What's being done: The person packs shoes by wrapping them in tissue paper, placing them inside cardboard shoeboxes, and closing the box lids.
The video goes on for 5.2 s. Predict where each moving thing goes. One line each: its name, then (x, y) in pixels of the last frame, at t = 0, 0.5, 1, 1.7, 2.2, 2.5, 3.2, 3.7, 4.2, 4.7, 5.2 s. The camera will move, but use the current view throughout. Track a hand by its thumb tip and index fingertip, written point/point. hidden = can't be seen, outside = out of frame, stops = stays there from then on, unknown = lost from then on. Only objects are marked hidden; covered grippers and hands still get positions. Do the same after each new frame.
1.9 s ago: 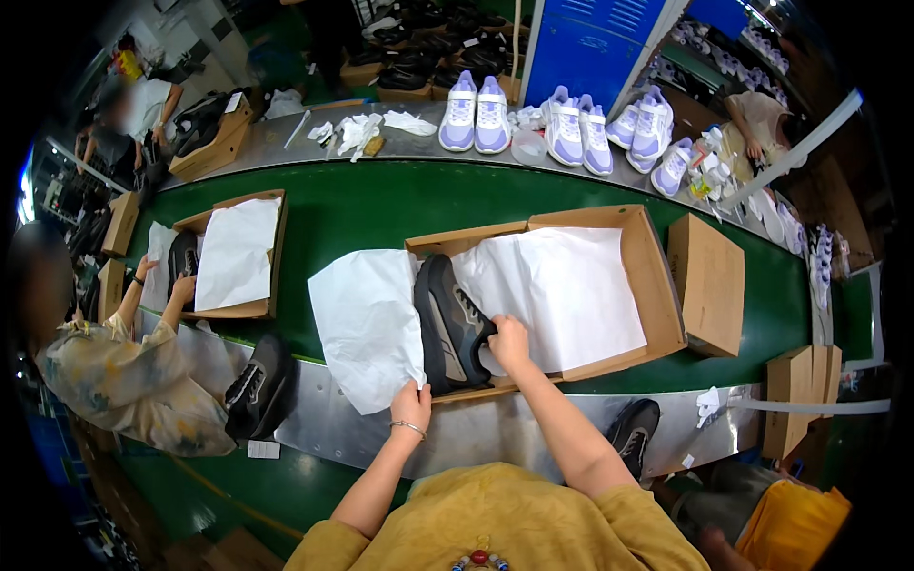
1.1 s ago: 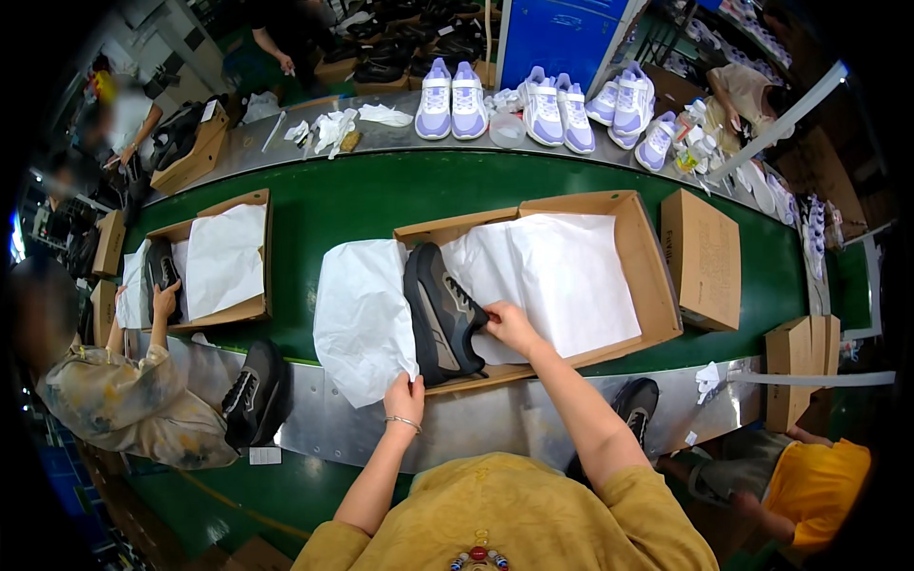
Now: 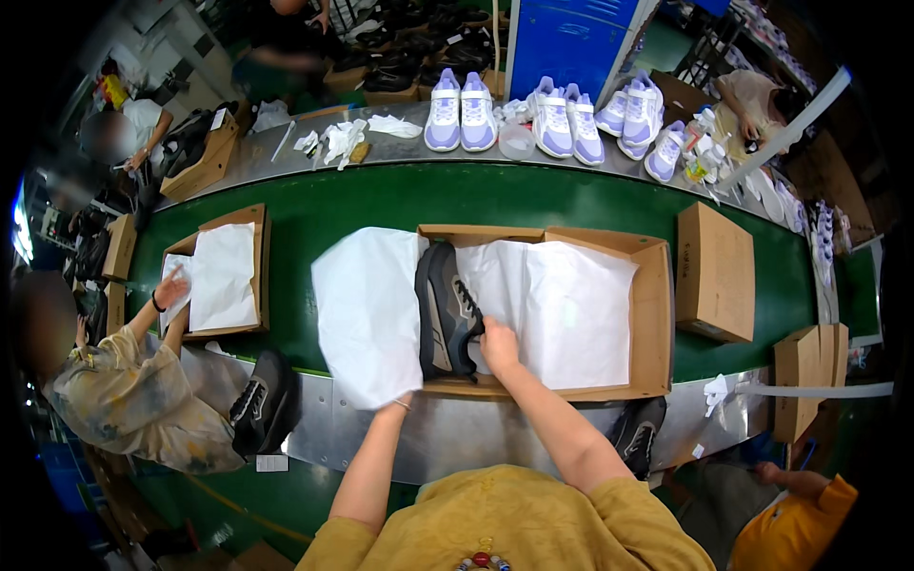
black and grey sneaker: (637, 434) (637, 434) (637, 434) (637, 434) (637, 434) (637, 434) (637, 434) (626, 452) (622, 449) (630, 471) (667, 489)
white tissue paper sheet: (368, 314) (472, 303) (469, 305) (467, 305) (474, 307) (473, 308) (475, 286) (478, 298) (479, 292) (487, 293) (485, 284)
left hand: (406, 359)/(388, 340) (496, 329)/(496, 305) (501, 335)/(499, 325) (495, 349)/(491, 342) (502, 356)/(495, 339) (501, 354)/(499, 344) (493, 348)/(496, 329) (508, 350)/(505, 331) (512, 349)/(507, 331) (520, 348)/(515, 330) (525, 340)/(520, 321)
right hand: (488, 337)/(487, 330) (497, 335)/(490, 322) (484, 338)/(487, 321) (511, 356)/(506, 347) (501, 313)/(494, 297) (514, 299)/(511, 275) (646, 475)/(643, 470) (627, 462)/(640, 454) (648, 399)/(661, 387) (654, 439)/(653, 423) (710, 491)/(722, 453)

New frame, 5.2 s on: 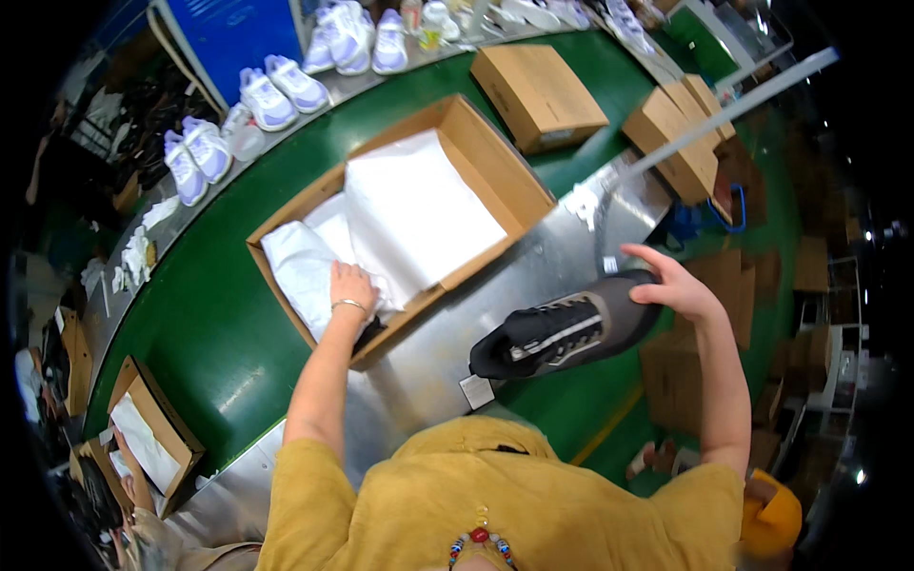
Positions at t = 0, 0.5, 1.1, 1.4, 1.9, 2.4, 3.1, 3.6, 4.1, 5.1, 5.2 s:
black and grey sneaker: (568, 330) (394, 213) (365, 226) (370, 227) (379, 224) (376, 220) (380, 213) (384, 212) (391, 210) (400, 199) (403, 198)
white tissue paper sheet: (311, 271) (329, 267) (336, 271) (337, 270) (336, 266) (342, 264) (345, 264) (350, 262) (360, 259) (365, 254) (366, 251)
left hand: (377, 289)/(363, 278) (391, 286)/(378, 277) (388, 274)/(383, 266) (390, 272)/(383, 263) (400, 270)/(389, 263) (402, 271)/(397, 260) (408, 273)/(402, 256) (413, 267)/(409, 251) (420, 267)/(415, 254) (430, 267)/(428, 247) (431, 265)/(429, 245)
right hand: (636, 297)/(622, 255) (474, 233)/(470, 216) (423, 278)/(438, 236) (412, 269)/(440, 235) (420, 272)/(441, 235) (382, 250)/(368, 203) (382, 244)/(371, 197) (384, 240)/(381, 190) (386, 235)/(368, 218) (376, 221)/(377, 215) (377, 221)/(378, 216)

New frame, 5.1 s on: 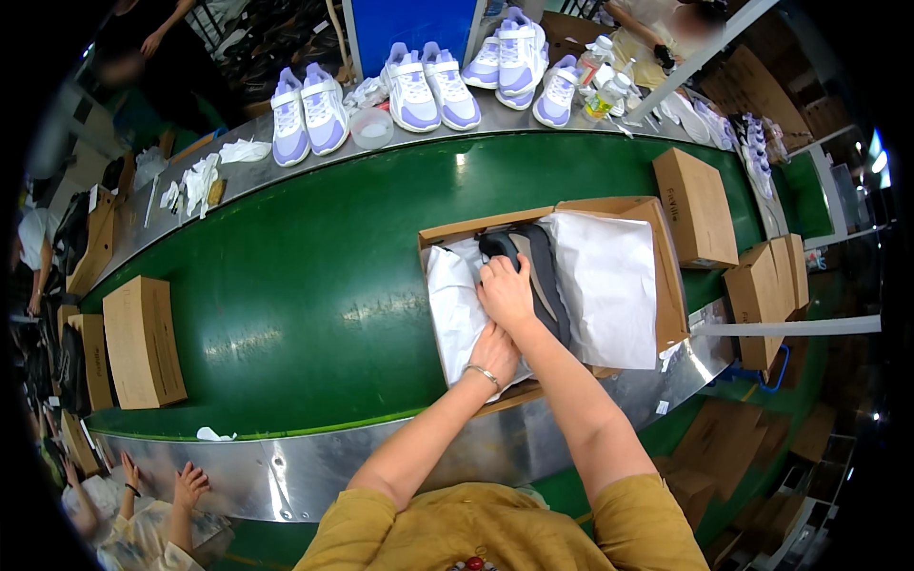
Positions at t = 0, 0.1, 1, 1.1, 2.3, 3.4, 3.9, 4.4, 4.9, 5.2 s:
cardboard shoebox: (551, 297) (551, 297) (551, 297) (551, 297) (551, 297) (587, 313) (565, 301) (588, 251) (589, 262) (589, 262)
left hand: (516, 348)/(520, 326) (517, 346)/(521, 324) (522, 347)/(525, 326) (527, 347)/(531, 324) (545, 303)/(545, 263) (389, 304)/(370, 292) (516, 312)/(494, 273) (324, 409)/(295, 399) unknown
right hand: (483, 282)/(486, 276) (484, 281)/(486, 276) (516, 309)/(520, 279) (520, 306)/(524, 277) (508, 357)/(506, 347) (575, 406)/(583, 369) (501, 380)/(518, 348) (567, 300)/(582, 265) (496, 414)/(521, 383) (497, 399)/(520, 368)

